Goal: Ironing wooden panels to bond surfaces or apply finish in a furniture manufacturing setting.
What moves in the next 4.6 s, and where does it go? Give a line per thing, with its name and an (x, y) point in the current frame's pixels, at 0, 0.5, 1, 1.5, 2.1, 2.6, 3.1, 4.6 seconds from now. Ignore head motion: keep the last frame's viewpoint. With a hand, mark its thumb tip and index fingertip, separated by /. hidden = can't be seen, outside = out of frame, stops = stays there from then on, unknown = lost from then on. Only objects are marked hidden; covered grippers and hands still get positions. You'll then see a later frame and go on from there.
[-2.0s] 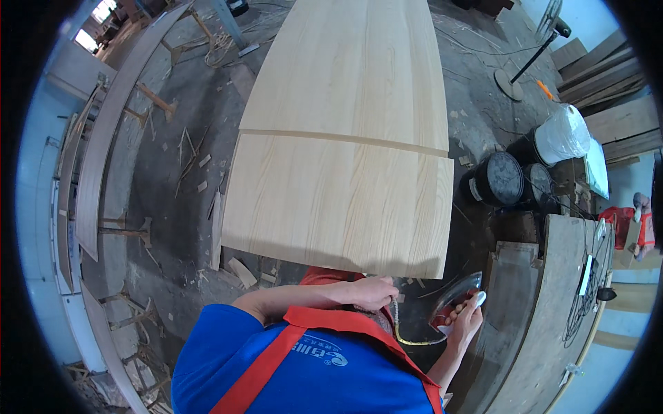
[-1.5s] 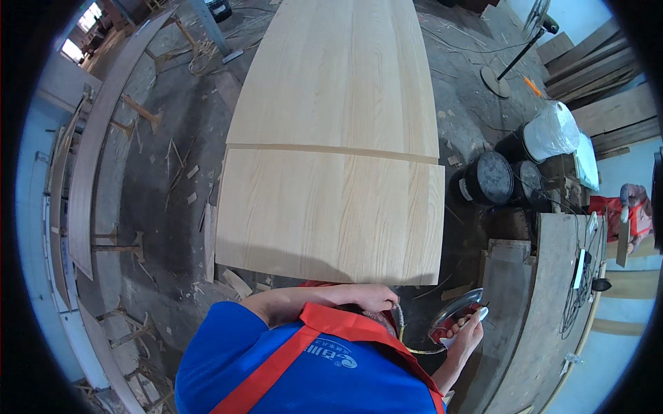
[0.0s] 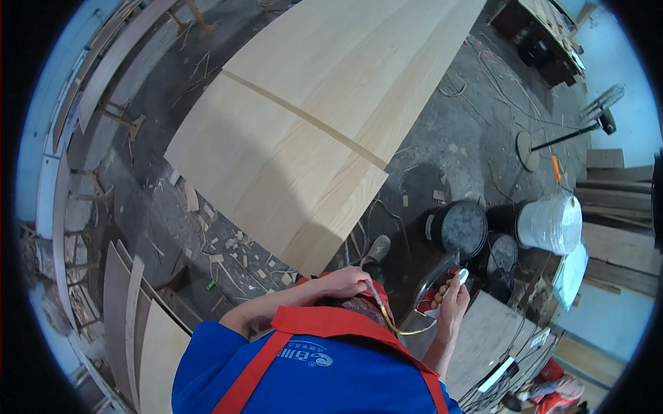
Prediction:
electric iron with white handle and cord: (439, 285) (482, 209) (506, 139) (444, 62) (424, 52) (396, 53) (386, 56) (373, 88)
left hand: (365, 286)/(369, 286) (417, 240)/(414, 239) (452, 155)/(451, 157) (436, 103)/(436, 107) (444, 86)/(440, 85) (454, 71)/(451, 74) (445, 88)/(450, 85) (391, 129)/(402, 140)
right hand: (458, 274)/(448, 282) (495, 195)/(487, 205) (516, 123)/(510, 133) (443, 51)/(446, 60) (417, 45)/(424, 49) (394, 54)/(397, 52) (381, 55)/(384, 53) (379, 87)/(369, 80)

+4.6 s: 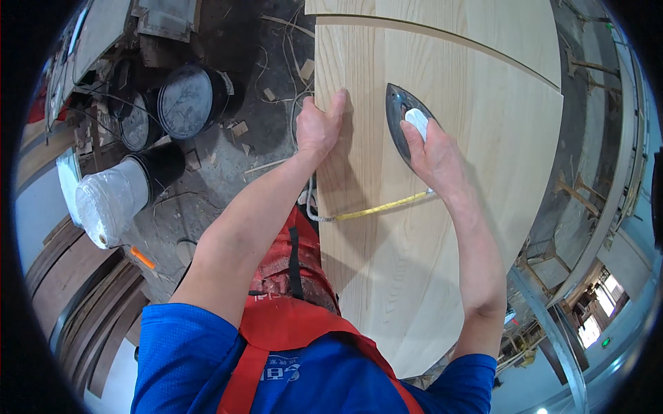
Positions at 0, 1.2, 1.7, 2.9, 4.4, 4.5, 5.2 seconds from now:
electric iron with white handle and cord: (411, 124) (410, 123) (409, 138) stops
right hand: (406, 126)/(422, 138) (401, 127)/(420, 138) (405, 141)/(420, 150) (406, 141)/(423, 149) (407, 145)/(425, 159) stops

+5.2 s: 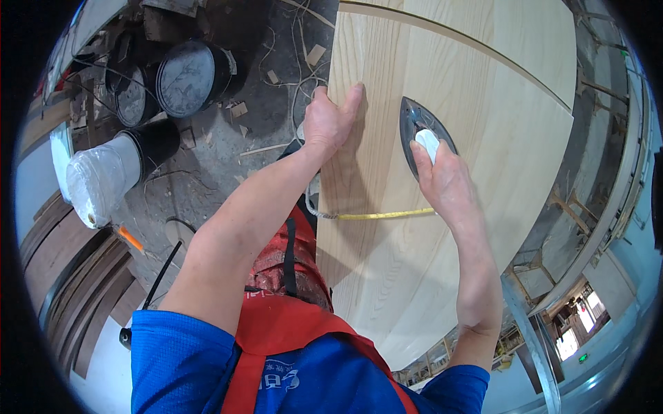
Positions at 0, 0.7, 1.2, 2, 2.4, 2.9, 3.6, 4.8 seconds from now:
electric iron with white handle and cord: (426, 139) (423, 142) (424, 144) (424, 142) (422, 146) (424, 142) (424, 138) (420, 162)
right hand: (415, 146)/(434, 159) (417, 146)/(430, 157) (416, 150)/(433, 164) (414, 151)/(432, 164) (411, 153)/(429, 165) (413, 152)/(431, 160) (420, 147)/(432, 153) (411, 174)/(425, 175)

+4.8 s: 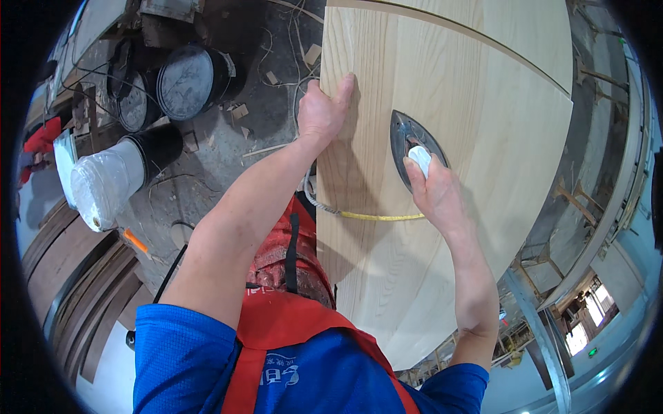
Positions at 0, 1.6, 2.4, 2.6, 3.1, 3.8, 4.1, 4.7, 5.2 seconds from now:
electric iron with white handle and cord: (416, 151) (414, 156) (415, 155) (415, 157) (414, 162) (414, 166) (414, 167) stops
right hand: (408, 163)/(423, 164) (404, 169)/(420, 174) (401, 170)/(420, 173) (404, 168)/(420, 171) (406, 175)/(420, 180) (402, 180)/(418, 182) (400, 181)/(417, 186) (404, 182)/(417, 182) (400, 189)/(417, 191)

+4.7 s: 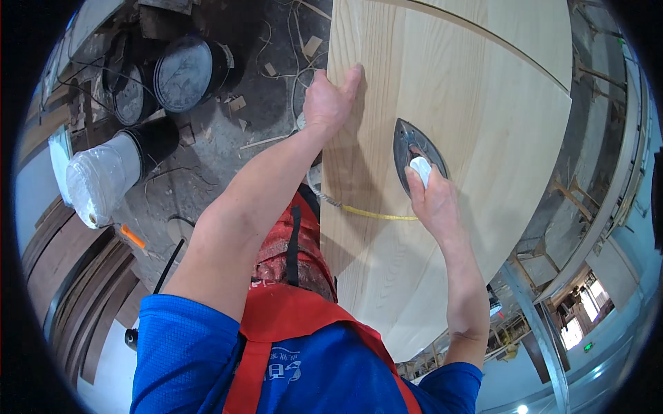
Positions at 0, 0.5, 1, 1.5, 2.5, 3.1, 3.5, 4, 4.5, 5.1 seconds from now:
electric iron with white handle and cord: (418, 159) (417, 162) (416, 163) (421, 102) (436, 54) stops
right hand: (409, 172)/(421, 172) (405, 179)/(421, 181) (405, 176)/(416, 173) (419, 92)/(427, 109) (430, 35)/(445, 59) (428, 32)/(445, 59) stops

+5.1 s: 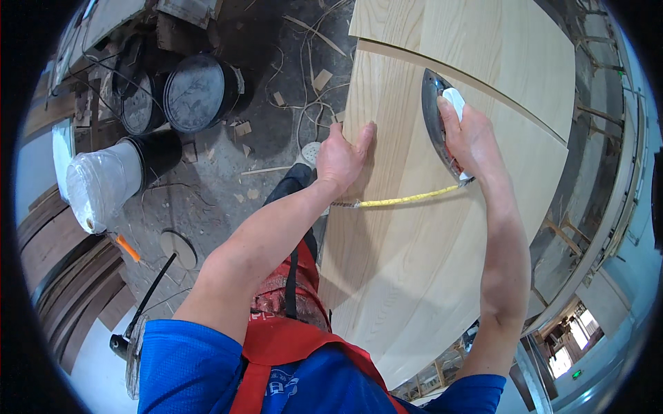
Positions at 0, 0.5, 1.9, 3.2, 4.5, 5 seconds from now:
electric iron with white handle and cord: (445, 121) (446, 121) (444, 129) (373, 300) (348, 315) (360, 315)
left hand: (371, 128)/(343, 132) (371, 129)/(344, 133) (372, 128)/(345, 131) (255, 248)/(250, 240) (289, 368)/(292, 347) (297, 362)/(302, 342)
right hand: (442, 100)/(455, 125) (443, 101)/(456, 128) (443, 111)/(451, 134) (380, 304)/(371, 304) (350, 318)/(347, 312) (365, 318)/(357, 313)

